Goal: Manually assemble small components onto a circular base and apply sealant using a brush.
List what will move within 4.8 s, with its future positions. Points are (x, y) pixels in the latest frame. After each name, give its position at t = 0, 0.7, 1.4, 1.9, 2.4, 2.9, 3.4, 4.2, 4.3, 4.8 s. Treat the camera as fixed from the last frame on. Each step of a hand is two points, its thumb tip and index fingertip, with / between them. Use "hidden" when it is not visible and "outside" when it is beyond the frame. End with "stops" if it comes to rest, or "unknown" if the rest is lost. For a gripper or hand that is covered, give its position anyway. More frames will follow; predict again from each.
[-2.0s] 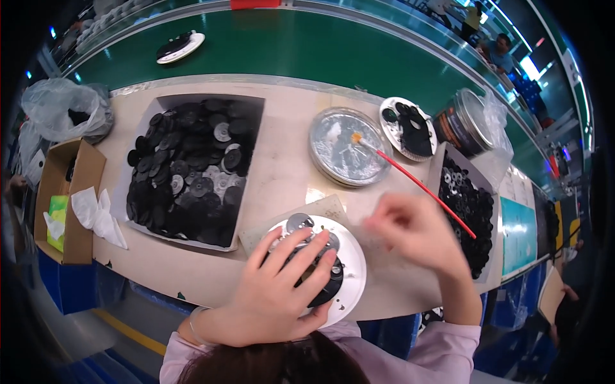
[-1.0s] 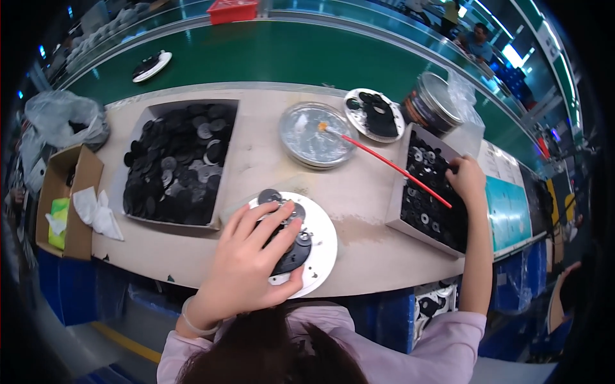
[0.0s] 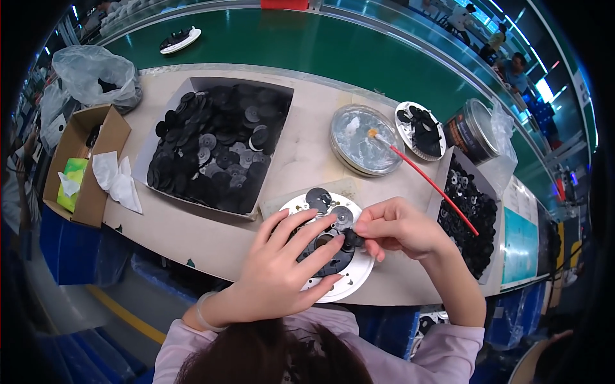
small black gear: hidden hidden hidden (462, 191) (418, 212) (373, 213) (368, 205) (352, 231) (350, 230) hidden
left hand: (331, 275)/(337, 243) (324, 277)/(346, 247) (327, 274)/(345, 249) (328, 274)/(343, 249) (329, 276)/(344, 248) (337, 276)/(346, 249) (335, 275)/(347, 251) (332, 276)/(349, 251) (331, 276)/(348, 251) (329, 275)/(341, 251)
right hand: (355, 227)/(358, 239) (469, 175)/(471, 181) (457, 194)/(463, 190) (464, 192)/(463, 187) (432, 211)/(424, 207) (378, 215)/(379, 207) (373, 209)/(372, 197) (359, 228)/(359, 231) (354, 229)/(358, 233) (410, 198)/(418, 184)

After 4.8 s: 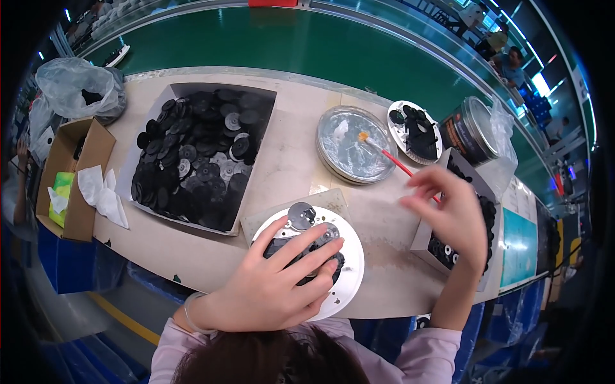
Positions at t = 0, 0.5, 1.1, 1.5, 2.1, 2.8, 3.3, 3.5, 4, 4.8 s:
red-handled brush: (418, 180) (425, 181) (417, 78) (452, 112) (438, 293) (442, 299) (432, 289) (438, 293) (437, 289) (471, 193)
right hand: (404, 207)/(413, 192) (474, 226)/(480, 208) (401, 89)/(400, 89) (434, 112)/(427, 115) (443, 315)/(447, 293) (440, 303)/(437, 286) (442, 298)/(435, 284) (453, 302)/(444, 287) (452, 294)/(441, 281) (456, 181)/(451, 174)

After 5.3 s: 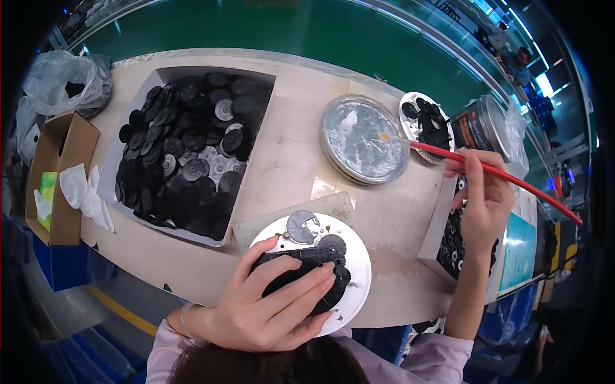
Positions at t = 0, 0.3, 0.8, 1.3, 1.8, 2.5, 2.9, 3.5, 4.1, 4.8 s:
white circular base with black mechanism: (312, 274) (313, 274) (311, 273) (313, 282) (314, 91) (288, 14) (148, 21) stops
red-handled brush: (480, 166) (485, 174) (431, 319) (454, 164) (430, 171) stops
white circular base with black mechanism: hidden hidden hidden hidden hidden (410, 323) (432, 320) (460, 304) (319, 281) (309, 272)
left hand: (319, 310)/(325, 284) (320, 309)/(323, 282) (316, 310)/(320, 281) (315, 309)/(305, 249) (279, 78)/(263, 30) (252, 10)/(245, 4) (250, 13)/(242, 11) (410, 302)/(477, 243) (313, 287)/(336, 239) (308, 305)/(326, 242)
right hand: (467, 157)/(454, 153) (486, 169)/(473, 164) (443, 343)/(443, 320) (448, 165)/(452, 141) (518, 287)/(514, 279) (401, 313)/(402, 315) (427, 325)/(430, 331) (501, 322)/(502, 307) (371, 237)/(357, 213) (363, 240)/(352, 222)

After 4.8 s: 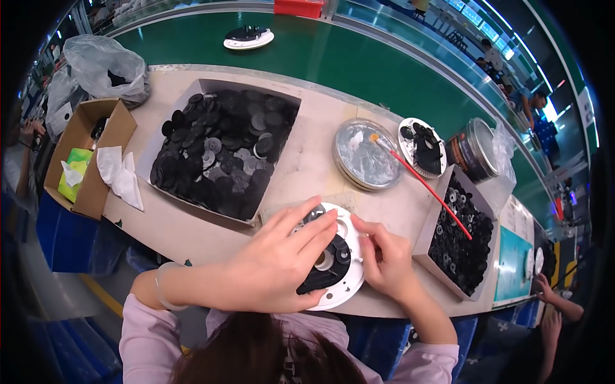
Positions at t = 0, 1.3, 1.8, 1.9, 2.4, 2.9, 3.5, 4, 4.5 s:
white circular base with black mechanism: (319, 256) (308, 264) (319, 258) stops
large black gear: hidden (309, 211) (346, 231) (343, 238) (339, 230) stops
left hand: (316, 286)/(335, 228) (304, 243)/(306, 230) (326, 269)/(318, 243) (328, 284)/(320, 238) (328, 293)/(339, 236) (325, 294)/(341, 240) (323, 290)/(338, 239) (323, 292)/(340, 244) (327, 293)/(342, 243)
right hand: (365, 235)/(356, 219) (329, 222)/(327, 209) (351, 229)/(358, 233) (349, 230)/(357, 237) (344, 225)/(359, 236) (348, 228)/(353, 239) (345, 222)/(349, 231) (346, 223)/(351, 237) (344, 224)/(346, 235)

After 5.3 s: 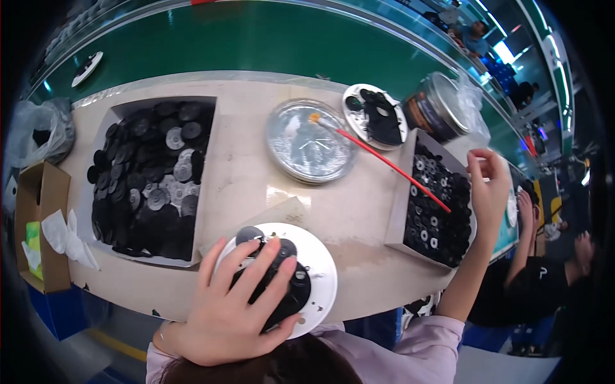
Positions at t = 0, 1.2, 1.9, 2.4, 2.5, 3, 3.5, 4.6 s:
small black gear: hidden (476, 165) (314, 261) (299, 269) (298, 267) (302, 269) hidden (306, 270)
small black gear: hidden hidden hidden hidden hidden (426, 182) (452, 167) (301, 255)
left hand: (289, 317)/(292, 267) (289, 312)/(290, 276) (294, 309)/(287, 287) (291, 311)/(289, 284) (289, 310)/(292, 279) (291, 309)/(295, 281) unknown
right hand: (467, 163)/(469, 162) (478, 167)/(475, 162) (309, 250)/(315, 259) (341, 234)/(361, 231) (457, 159)/(461, 167) (421, 190)/(429, 183) (451, 169)/(448, 167) (293, 252)/(321, 251)

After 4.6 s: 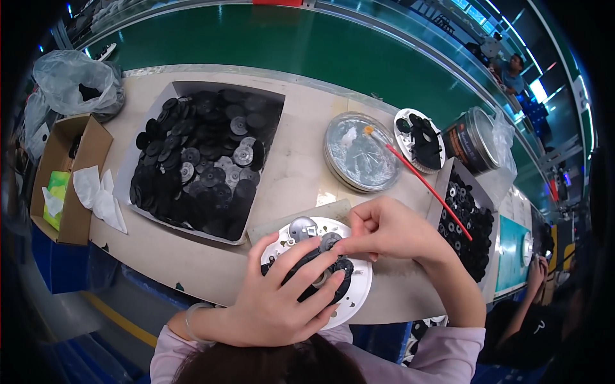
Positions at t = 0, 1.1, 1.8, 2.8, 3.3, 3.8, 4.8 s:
red-handled brush: (423, 180) (446, 129) (459, 151) (450, 147) (432, 129) (457, 159) (456, 193)
large black gear: (331, 243) (326, 244) (328, 252) (326, 256) (324, 256) (326, 249) (328, 247)
right hand: (334, 248)/(358, 252) (477, 132)/(475, 120) (434, 140)/(423, 151) (431, 142)/(421, 158) (415, 125)/(398, 140) (478, 145)/(466, 150) (485, 186)/(472, 184)

